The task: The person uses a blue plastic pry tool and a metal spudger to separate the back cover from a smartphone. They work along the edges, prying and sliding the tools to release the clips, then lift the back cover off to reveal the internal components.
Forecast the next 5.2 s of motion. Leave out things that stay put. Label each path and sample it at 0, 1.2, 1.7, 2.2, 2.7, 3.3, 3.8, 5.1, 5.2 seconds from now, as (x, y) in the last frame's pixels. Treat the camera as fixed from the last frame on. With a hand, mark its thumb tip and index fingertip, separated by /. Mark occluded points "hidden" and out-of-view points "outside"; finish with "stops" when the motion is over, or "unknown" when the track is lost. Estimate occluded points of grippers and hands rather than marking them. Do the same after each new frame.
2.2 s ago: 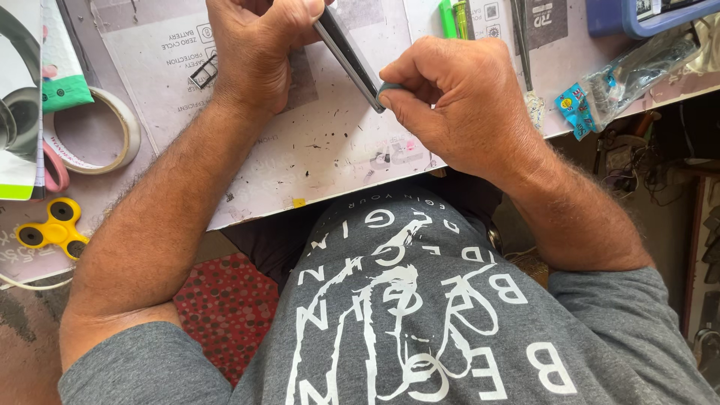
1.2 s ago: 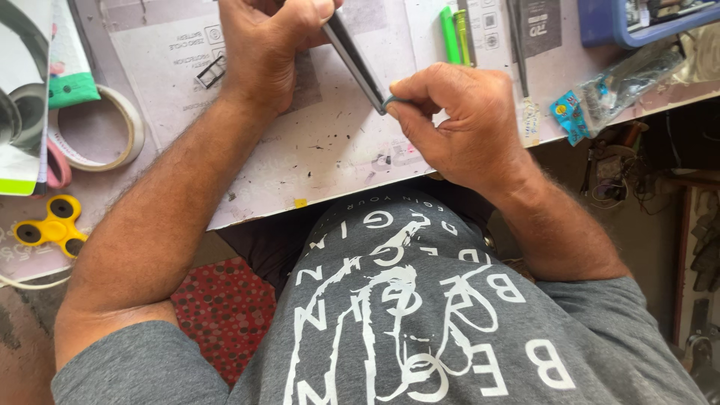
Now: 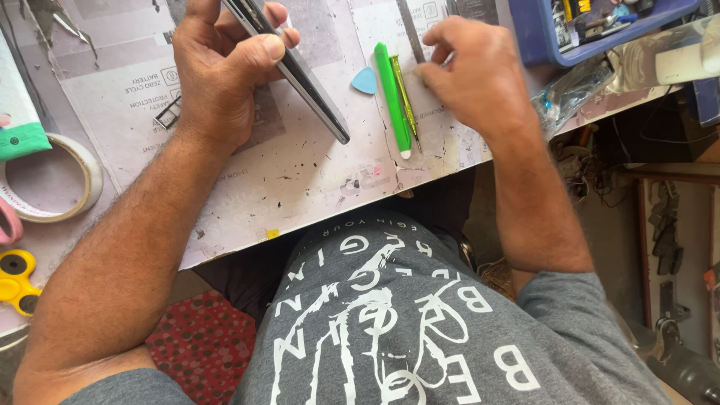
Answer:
smartphone: (285, 62) (300, 84) stops
flat metal spudger: (411, 29) (444, 71) (416, 85) (417, 84) (427, 135) (431, 126) (425, 117) (416, 147) (414, 149)
left hand: (274, 51)/outside (277, 58)/(278, 43) (282, 57)/(283, 45) (284, 54)/(281, 45) (281, 54)/(277, 42) (289, 55)/(277, 30) (287, 58)/(276, 26) (288, 52)/(277, 33) (289, 52)/(276, 30)
right hand: (421, 60)/(428, 41) (399, 89)/(405, 78) (355, 118)/(365, 101) (355, 116)/(365, 105) (371, 129)/(389, 123) (371, 125)/(388, 120) (366, 123)/(382, 116) (356, 135)/(374, 128) (355, 135)/(374, 128)

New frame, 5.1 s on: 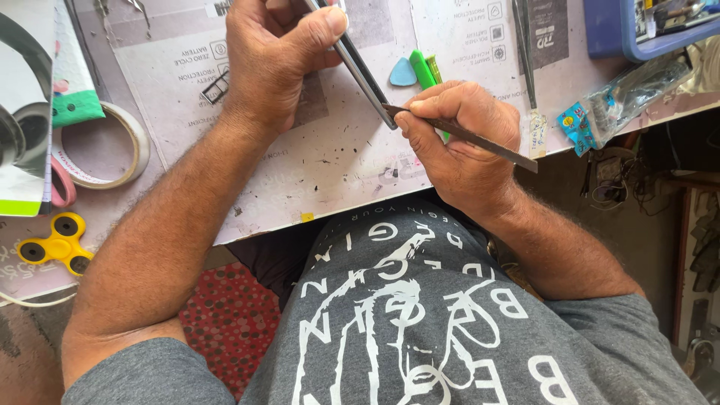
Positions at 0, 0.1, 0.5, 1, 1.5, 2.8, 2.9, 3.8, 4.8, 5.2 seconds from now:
smartphone: (350, 57) (349, 56) (349, 56) (349, 54) (340, 37) (358, 64) stops
flat metal spudger: (461, 135) (459, 137) (456, 142) (454, 148) (459, 147) (478, 116) (479, 116) (460, 148) (480, 132) (484, 91)
left hand: (339, 24)/(328, 3) (339, 23)/(327, 0) (338, 25)/outside (339, 26)/outside (342, 38)/outside (345, 42)/(334, 12) (345, 44)/(336, 17) stops
right hand: (399, 117)/(419, 111) (398, 117)/(420, 111) (398, 118)/(421, 113) (398, 119)/(420, 116) (402, 116)/(425, 115) (414, 110)/(433, 104) (418, 108)/(433, 104) (407, 128)/(431, 126) (426, 119)/(444, 115) (414, 109)/(428, 102)

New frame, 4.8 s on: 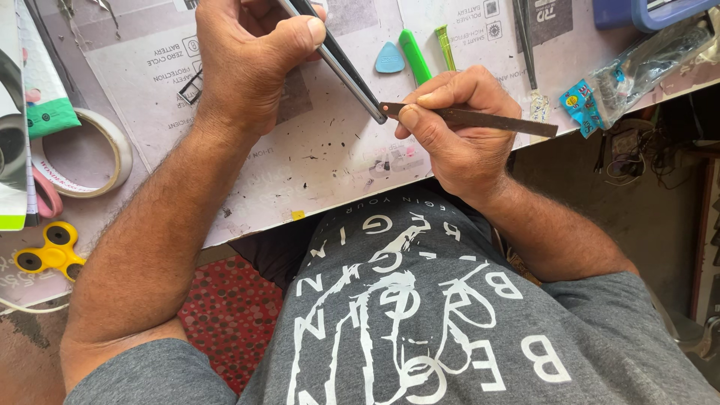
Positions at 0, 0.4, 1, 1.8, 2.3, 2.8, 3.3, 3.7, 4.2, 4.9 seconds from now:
smartphone: (333, 55) (330, 56) (328, 58) (331, 56) (339, 61) (337, 65) (342, 62) (343, 55) (338, 49) (319, 18)
flat metal spudger: (469, 119) (469, 74) (466, 85) (464, 57) (459, 60) (444, 121) (433, 149) (435, 161) (452, 122) (484, 72)
left hand: (318, 32)/(307, 4) (316, 34)/(306, 6) (321, 30)/(312, 2) (321, 32)/(310, 6) (330, 40)/(313, 10) (327, 43)/(317, 21) (327, 42)/(317, 22) (329, 33)/(317, 26) (318, 26)/(305, 9) (360, 81)/outside
right hand: (410, 107)/(430, 102) (397, 98)/(411, 89) (392, 102)/(411, 92) (390, 95)/(406, 86) (388, 103)/(406, 92) (384, 113)/(407, 114) (387, 120)/(403, 122) (392, 117)/(405, 124) (423, 103)/(443, 103) (438, 30)/outside

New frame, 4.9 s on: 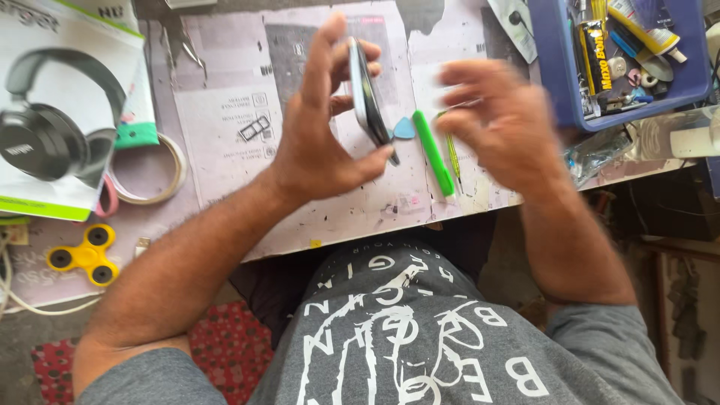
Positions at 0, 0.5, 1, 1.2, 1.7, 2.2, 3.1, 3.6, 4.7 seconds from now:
smartphone: (369, 99) (389, 125) (384, 139) (386, 137) (373, 135) (379, 146) (389, 149) (392, 148) (402, 146)
blue plastic pry pick: (404, 129) (404, 129) (404, 129) (404, 129) (404, 129) (404, 129) (437, 166) (419, 173) (436, 177)
flat metal spudger: (482, 138) (505, 105) stops
thick green pen-shaped tool: (433, 153) (433, 153) (433, 153) (433, 153) (433, 153) (434, 142) (465, 122) stops
thin yellow-green screwdriver: (453, 158) (453, 158) (453, 158) (453, 158) (453, 158) (434, 123) (506, 131) stops
left hand: (387, 143)/(337, 34) (387, 161)/(383, 74) (408, 186)/(390, 91) (403, 178)/(385, 92) (391, 165)/(371, 86) (398, 190)/(383, 106) (400, 187)/(400, 133) (399, 187)/(405, 140) (414, 186)/(422, 158)
right hand: (443, 115)/(448, 80) (405, 156)/(387, 76) (398, 162)/(380, 83) (404, 162)/(379, 83) (444, 131)/(449, 111) (419, 164)/(428, 139) (423, 170)/(434, 153) (414, 190)/(428, 163) (434, 180)/(450, 164)

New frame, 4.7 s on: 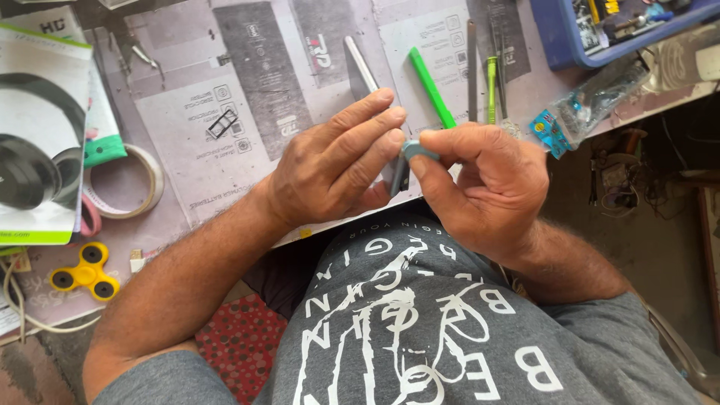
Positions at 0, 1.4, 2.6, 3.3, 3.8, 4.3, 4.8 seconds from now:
smartphone: (380, 118) (365, 91) (366, 98) (369, 109) (362, 100) (356, 103) (339, 91)
blue plastic pry pick: (417, 151) hidden (384, 94) (384, 94) (384, 94) (384, 94) hidden
left hand: (400, 162)/(401, 131) (380, 149)/(387, 124) (383, 154)/(374, 102) (387, 173)/(384, 101) (364, 157)/(363, 89) (342, 151)/(351, 72) (340, 162)/(341, 87)
right hand: (417, 153)/(433, 135) (409, 135)/(372, 69) (378, 179)/(350, 29) (383, 169)/(352, 44) (368, 171)/(343, 54) (362, 173)/(337, 50) (349, 169)/(317, 58)

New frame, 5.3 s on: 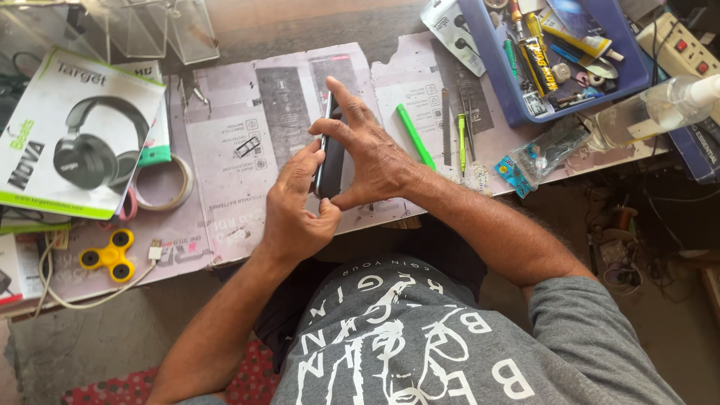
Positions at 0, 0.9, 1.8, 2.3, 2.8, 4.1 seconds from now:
right hand: (332, 201)/(312, 129) (333, 200)/(312, 133) (341, 200)/(327, 124) (334, 199)/(322, 122) (334, 199)/(321, 126) (338, 204)/(321, 132)

